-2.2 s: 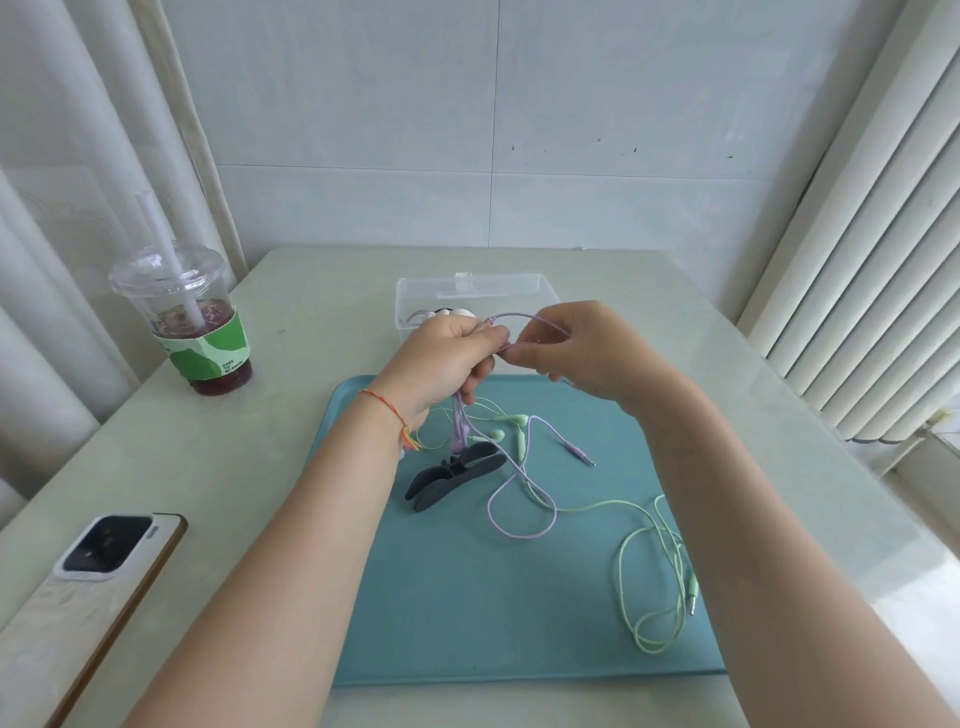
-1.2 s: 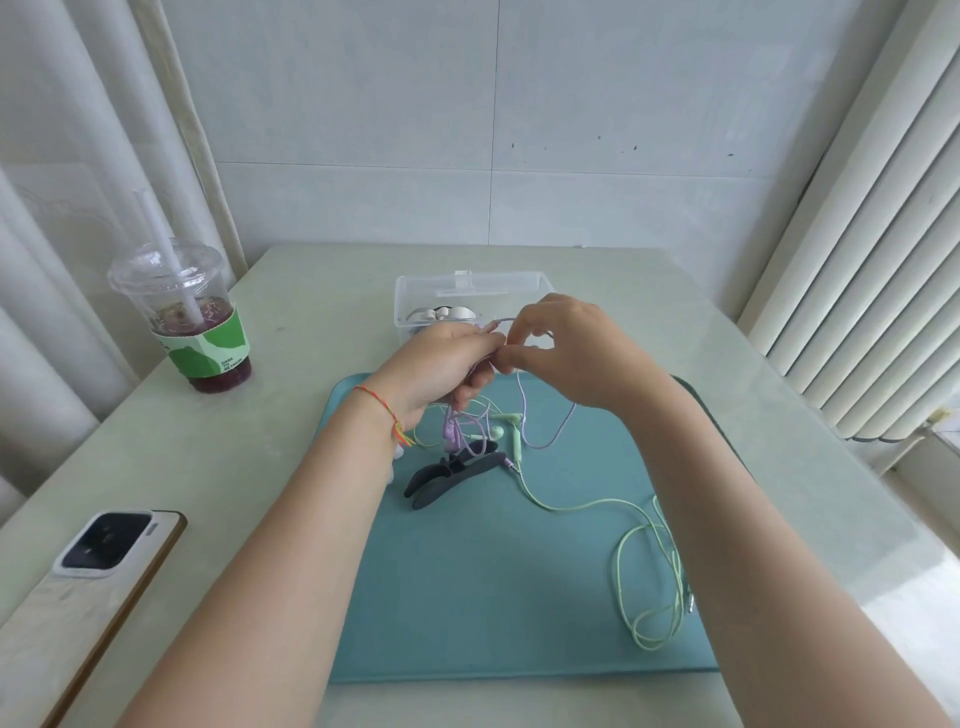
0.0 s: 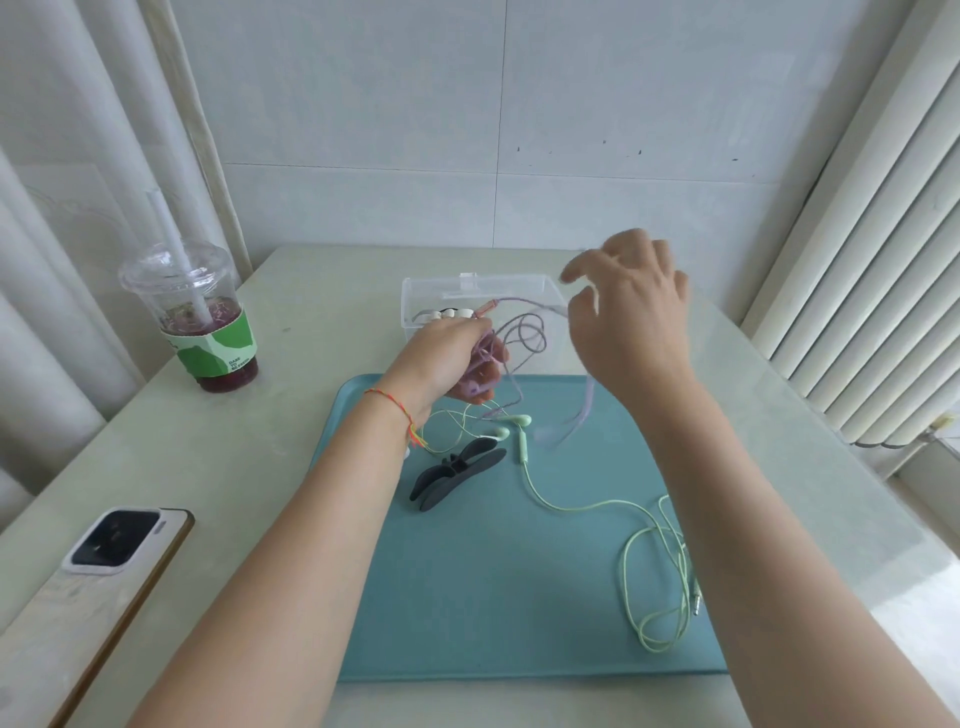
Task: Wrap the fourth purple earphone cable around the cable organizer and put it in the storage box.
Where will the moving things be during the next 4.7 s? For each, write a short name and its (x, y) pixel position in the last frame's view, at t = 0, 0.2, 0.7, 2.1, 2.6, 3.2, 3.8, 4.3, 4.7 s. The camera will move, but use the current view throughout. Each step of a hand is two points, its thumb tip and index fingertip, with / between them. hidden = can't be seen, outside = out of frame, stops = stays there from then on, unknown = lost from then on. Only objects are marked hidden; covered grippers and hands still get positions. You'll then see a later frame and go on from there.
purple wired earphones: (507, 353) (506, 362) (489, 353) (488, 369) (488, 360) (518, 382) (515, 366) (510, 351) (514, 347)
left hand: (487, 327)/(501, 355) (485, 309)/(504, 342) (477, 283)/(479, 319) (455, 288)/(461, 321) (464, 278)/(469, 314) (485, 305)/(482, 339) (480, 339)/(499, 304) (455, 331)/(475, 321) (457, 317)/(468, 309)
right hand: (597, 293)/(569, 279) (550, 330)/(508, 319) (515, 373)/(493, 347) (559, 337)/(516, 331) (501, 353)/(499, 351) (623, 345)/(623, 345) (526, 331)/(525, 338) (586, 279)/(569, 288) (601, 293)/(582, 300)

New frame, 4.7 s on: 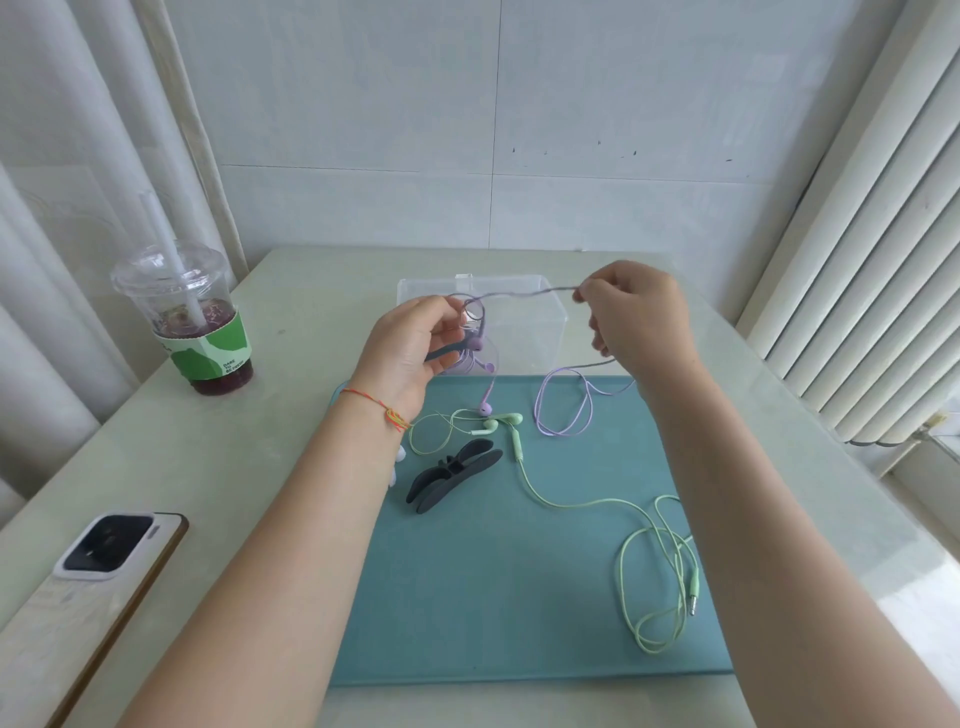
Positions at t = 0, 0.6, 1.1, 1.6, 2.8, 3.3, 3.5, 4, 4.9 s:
purple wired earphones: (510, 348) (496, 376) (507, 365) (507, 364) (513, 364) (514, 367) (512, 368) (515, 377) (519, 370)
left hand: (453, 318)/(464, 310) (474, 314)/(479, 326) (473, 306)/(470, 307) (449, 338)/(478, 318) (480, 316)/(488, 296) (488, 316)/(497, 301) (495, 316)/(507, 305) (510, 342)/(520, 320) (490, 308)/(493, 300)
right hand: (596, 293)/(578, 301) (471, 364)/(490, 365) (513, 331)/(512, 337) (513, 373)/(505, 335) (527, 350)/(532, 332) (514, 336)/(525, 315) (505, 336)/(506, 316) (502, 378)/(517, 353) (513, 324)/(533, 324)

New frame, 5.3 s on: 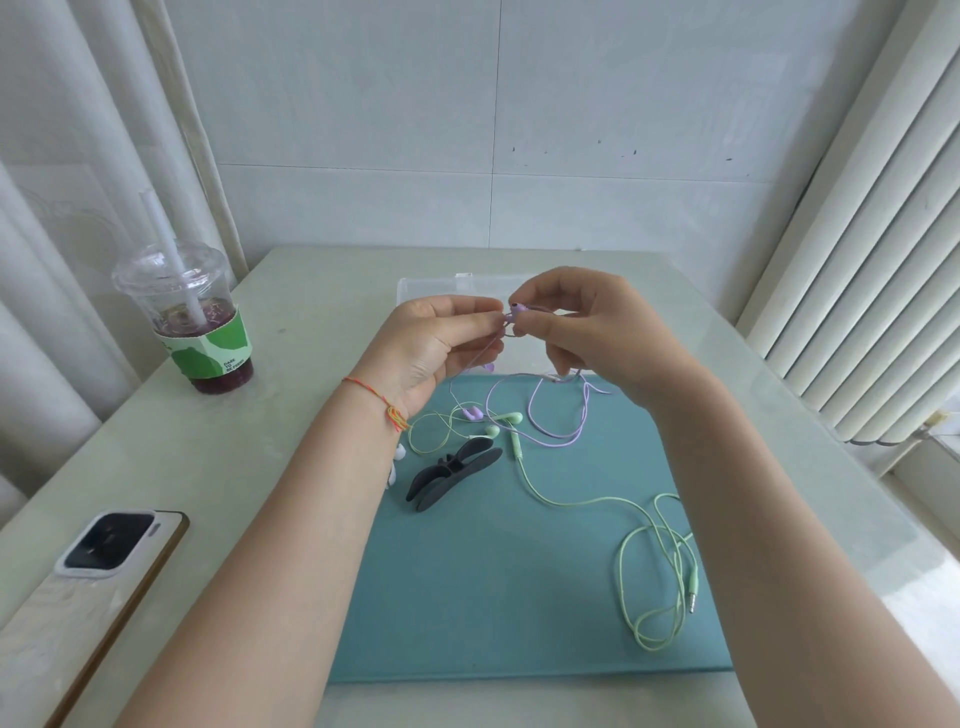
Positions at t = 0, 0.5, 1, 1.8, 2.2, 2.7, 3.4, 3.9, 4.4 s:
purple wired earphones: (518, 371) (524, 362) (525, 361) (525, 366) (525, 374) (528, 369) (524, 379) (541, 374) (535, 378)
left hand: (499, 321)/(501, 311) (489, 319)/(497, 305) (501, 302)/(514, 311) (501, 342)/(509, 323) (498, 362)/(524, 339) (503, 305)/(517, 331) (514, 302)/(523, 316) (497, 320)/(513, 343) (504, 309)/(508, 341)
right hand: (517, 316)/(519, 311) (531, 299)/(532, 307) (535, 276)/(536, 290) (531, 304)/(534, 321) (508, 319)/(521, 335) (518, 313)/(532, 322) (521, 319)/(521, 320) (585, 279)/(580, 277) (565, 263)/(560, 268)

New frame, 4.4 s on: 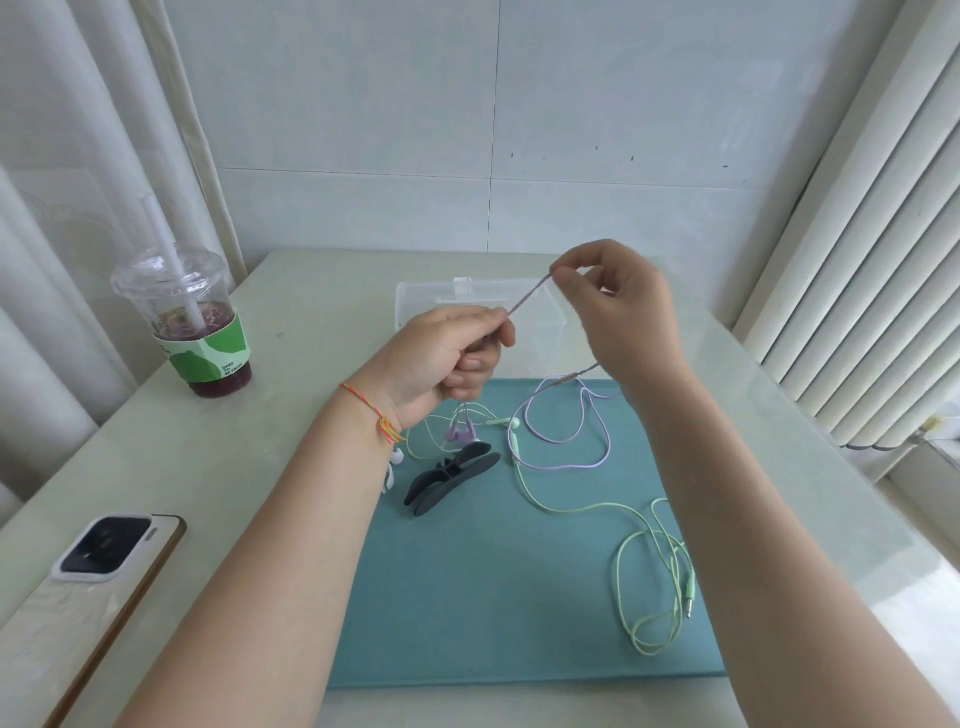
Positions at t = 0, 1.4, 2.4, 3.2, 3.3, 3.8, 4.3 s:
purple wired earphones: (533, 383) (481, 366) (484, 350) (477, 351) (474, 358) (503, 392) (499, 378)
left hand: (502, 314)/(505, 346) (461, 285)/(489, 282) (459, 277)/(484, 265) (463, 296)/(488, 297) (473, 306)/(497, 318) (510, 310)/(501, 336) (504, 315)/(500, 343)
right hand: (562, 270)/(557, 274) (479, 372)/(480, 385) (485, 357)/(480, 388) (486, 365)/(486, 394) (485, 371)/(489, 398) (514, 298)/(518, 323) (521, 315)/(527, 335)

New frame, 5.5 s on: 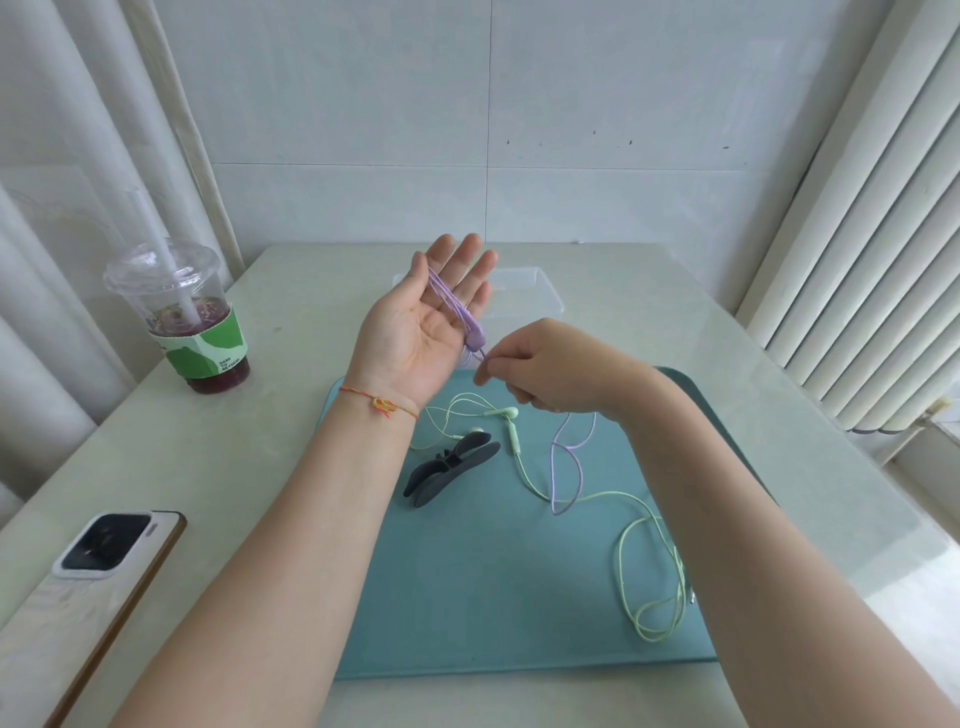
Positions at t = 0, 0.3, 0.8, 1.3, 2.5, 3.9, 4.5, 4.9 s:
purple wired earphones: (473, 333) (470, 334) (496, 363) (504, 362) (466, 351) (459, 330) (457, 334) (500, 353)
left hand: (429, 255)/(462, 244) (419, 258)/(452, 250) (503, 309)/(517, 335) (483, 263)/(494, 280) (466, 282)/(488, 311) (416, 263)/(453, 260) (449, 268)/(482, 275) (512, 301)/(529, 357)
right hand: (497, 358)/(478, 382) (479, 380)/(464, 400) (518, 313)/(517, 338) (510, 323)/(520, 349) (495, 345)/(498, 364) (477, 386)/(461, 404) (469, 365)/(464, 390) (528, 292)/(537, 315)

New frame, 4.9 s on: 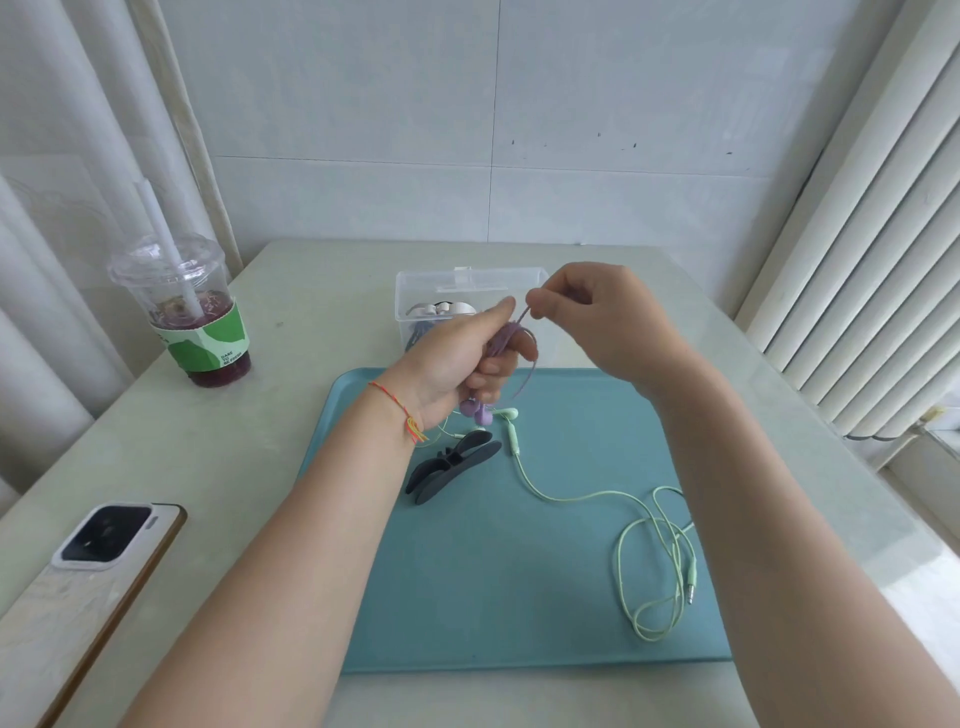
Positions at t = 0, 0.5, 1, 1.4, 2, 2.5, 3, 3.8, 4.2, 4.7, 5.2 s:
purple wired earphones: (502, 353) (500, 339) (494, 350) (488, 351) (490, 357) (498, 352) (495, 350) (525, 351) (548, 340) (517, 360) (512, 352)
black cable organizer: (453, 467) (453, 467) (453, 467) (453, 467) (453, 467) (453, 467) (453, 467) (450, 468) (482, 373) (463, 344) (474, 352)
left hand: (516, 301)/(532, 357) (482, 279)/(470, 312) (476, 283)/(464, 324) (476, 289)/(469, 331) (486, 293)/(478, 332) (472, 296)/(480, 306) (469, 296)/(477, 302) (486, 464)/(462, 437) (509, 341)/(479, 335) (468, 274)/(483, 322) (512, 283)/(513, 327)
right hand: (532, 292)/(540, 316) (519, 315)/(502, 333) (493, 311)/(473, 332) (492, 319)/(498, 336) (495, 323)/(498, 338) (516, 307)/(483, 311) (506, 307)/(488, 299) (544, 312)/(529, 328) (577, 297)/(555, 313) (525, 321)/(505, 337) (528, 299)/(511, 315)

